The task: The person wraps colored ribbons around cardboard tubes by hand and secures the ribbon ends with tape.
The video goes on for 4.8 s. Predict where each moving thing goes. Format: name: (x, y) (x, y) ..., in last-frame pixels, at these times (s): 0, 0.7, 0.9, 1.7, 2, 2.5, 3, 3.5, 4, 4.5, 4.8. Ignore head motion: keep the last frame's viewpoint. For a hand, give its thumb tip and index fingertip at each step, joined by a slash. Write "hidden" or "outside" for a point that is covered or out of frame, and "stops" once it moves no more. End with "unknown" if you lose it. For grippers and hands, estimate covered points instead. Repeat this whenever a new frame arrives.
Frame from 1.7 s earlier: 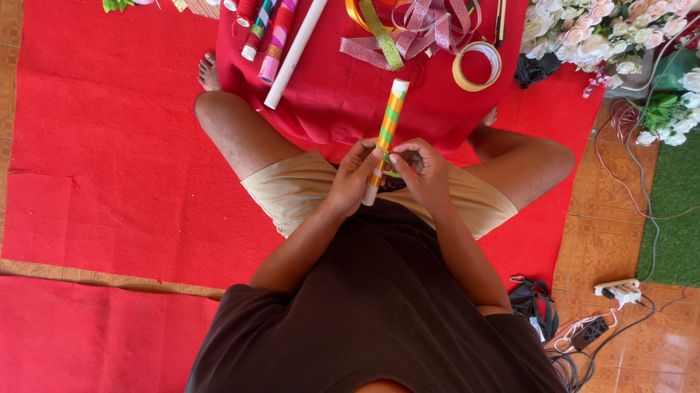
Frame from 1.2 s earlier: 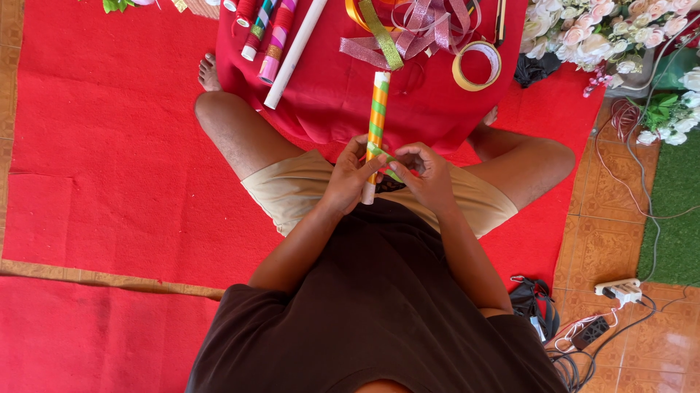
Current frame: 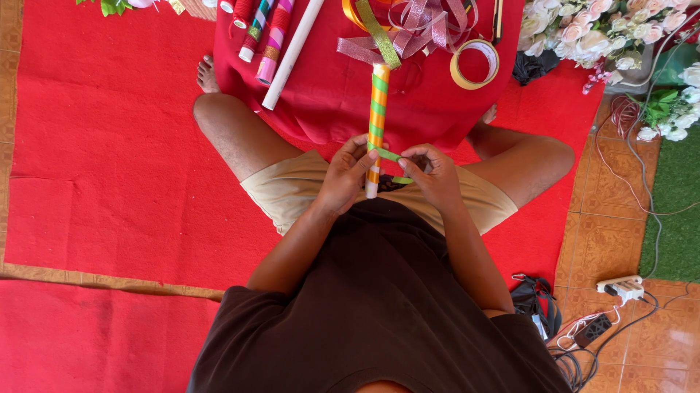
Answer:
right hand: (401, 162)/(405, 154) (396, 164)/(401, 156) (398, 164)/(402, 156) (398, 164)/(402, 157) (395, 165)/(399, 157) (396, 165)/(400, 157) (393, 165)/(398, 159) (394, 166)/(397, 159) (389, 168)/(393, 163) stops

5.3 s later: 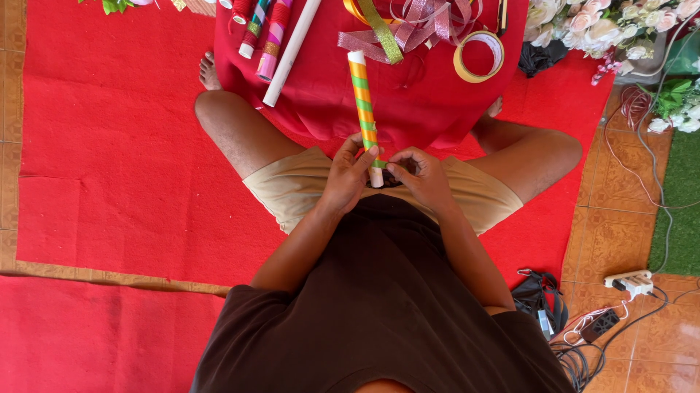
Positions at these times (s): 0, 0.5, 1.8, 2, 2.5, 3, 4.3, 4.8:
right hand: (389, 167)/(393, 161) (387, 168)/(391, 162) (391, 168)/(394, 162) (390, 168)/(394, 162) (390, 168)/(393, 163) (387, 170)/(391, 163) (391, 170)/(388, 163) (393, 172)/(372, 174)

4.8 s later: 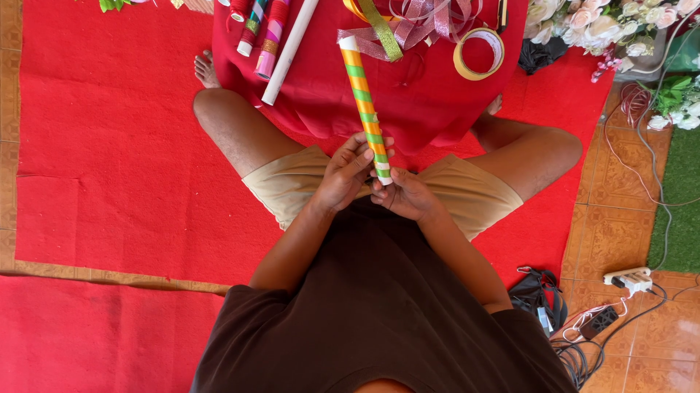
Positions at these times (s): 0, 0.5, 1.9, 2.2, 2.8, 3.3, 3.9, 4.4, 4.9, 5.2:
orange and green striped tube: (366, 110) (370, 114) (367, 132) (358, 145) (353, 150) (349, 164) (362, 173) (359, 168) (362, 174) (356, 169)
green ribbon strip: (381, 172) (380, 175) (396, 177) (394, 188) (398, 184) (396, 183) hidden hidden hidden hidden
left hand: (369, 152)/(378, 132) (373, 153)/(383, 130) (386, 188)/(388, 166) (387, 187)/(402, 163) (397, 195)/(395, 174) (395, 197)/(393, 177) (371, 133)/(377, 132) (355, 122)/(361, 123) (359, 124)/(381, 126) (354, 128)/(373, 126)
right hand: (392, 170)/(371, 172) (410, 161)/(372, 173) (411, 175)/(399, 173) (407, 182)/(396, 182) (404, 184)/(393, 185) (403, 184)/(392, 188) (371, 185)/(371, 167) (360, 200)/(359, 181) (362, 207)/(355, 187) (375, 201)/(372, 169)

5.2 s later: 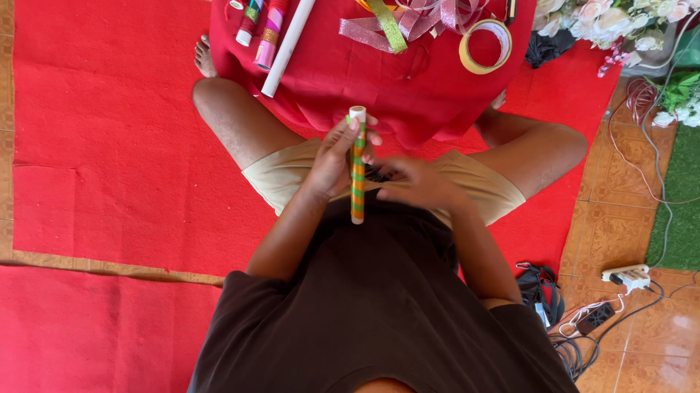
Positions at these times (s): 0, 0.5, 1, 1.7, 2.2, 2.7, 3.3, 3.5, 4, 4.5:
orange and green striped tube: (358, 165) (346, 158) (378, 92) (389, 41) outside outside (366, 6) (367, 9) (372, 20) (369, 21)
yellow tape roll: (485, 47) (484, 51) (436, 42) outside outside outside outside outside outside outside
left hand: (356, 123)/(375, 121) (349, 126)/(365, 121) (391, 47)/(405, 43) (419, 1)/(438, 2) outside outside outside outside outside outside
right hand: (376, 197)/(374, 164) (474, 74)/(474, 64) (428, 81)/(429, 69) (428, 43)/(431, 34) outside outside outside outside outside outside

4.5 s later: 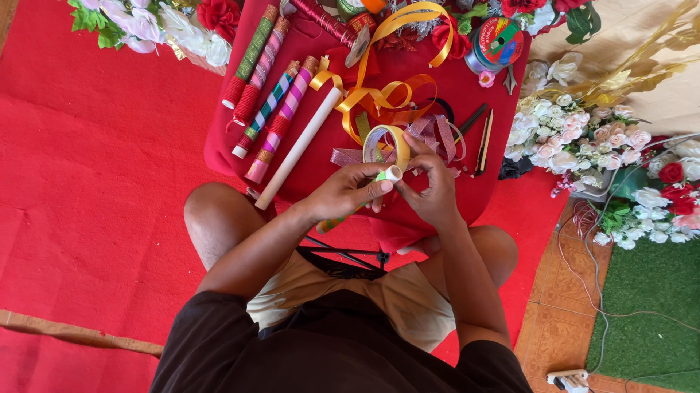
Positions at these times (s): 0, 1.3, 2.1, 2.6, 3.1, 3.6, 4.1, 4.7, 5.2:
orange and green striped tube: (360, 200) (360, 201) (359, 206) (357, 206) (362, 209) (372, 213) (353, 160) stops
yellow tape roll: (386, 151) (384, 151) (386, 156) (383, 153) (388, 157) (413, 168) (432, 134) (400, 117) (398, 115)
left hand: (385, 186)/(401, 177) (385, 185)/(402, 173) (386, 192)/(404, 185) (384, 193)/(400, 188) (386, 196)/(403, 186) (400, 197)/(422, 187) (388, 145)/(408, 148) (399, 176)/(402, 157) (402, 173)/(405, 157)
right hand: (392, 178)/(407, 163) (391, 178)/(407, 175) (391, 181)/(407, 158) (390, 182)/(405, 160) (392, 183)/(408, 166) (412, 178)/(426, 138) (432, 149)/(430, 108) (430, 144)/(433, 132) (427, 136)/(430, 131)

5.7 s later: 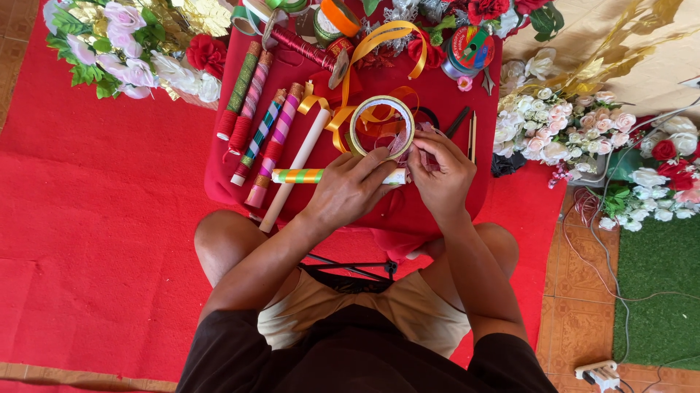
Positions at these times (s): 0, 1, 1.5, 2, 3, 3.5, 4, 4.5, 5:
left hand: (394, 180)/(396, 164) (391, 180)/(393, 165) (390, 180)/(392, 164) (393, 180)/(393, 164) (392, 180)/(394, 165) (388, 180)/(389, 165) (389, 183)/(390, 169) (379, 175)/(379, 160) (381, 180)/(384, 165)

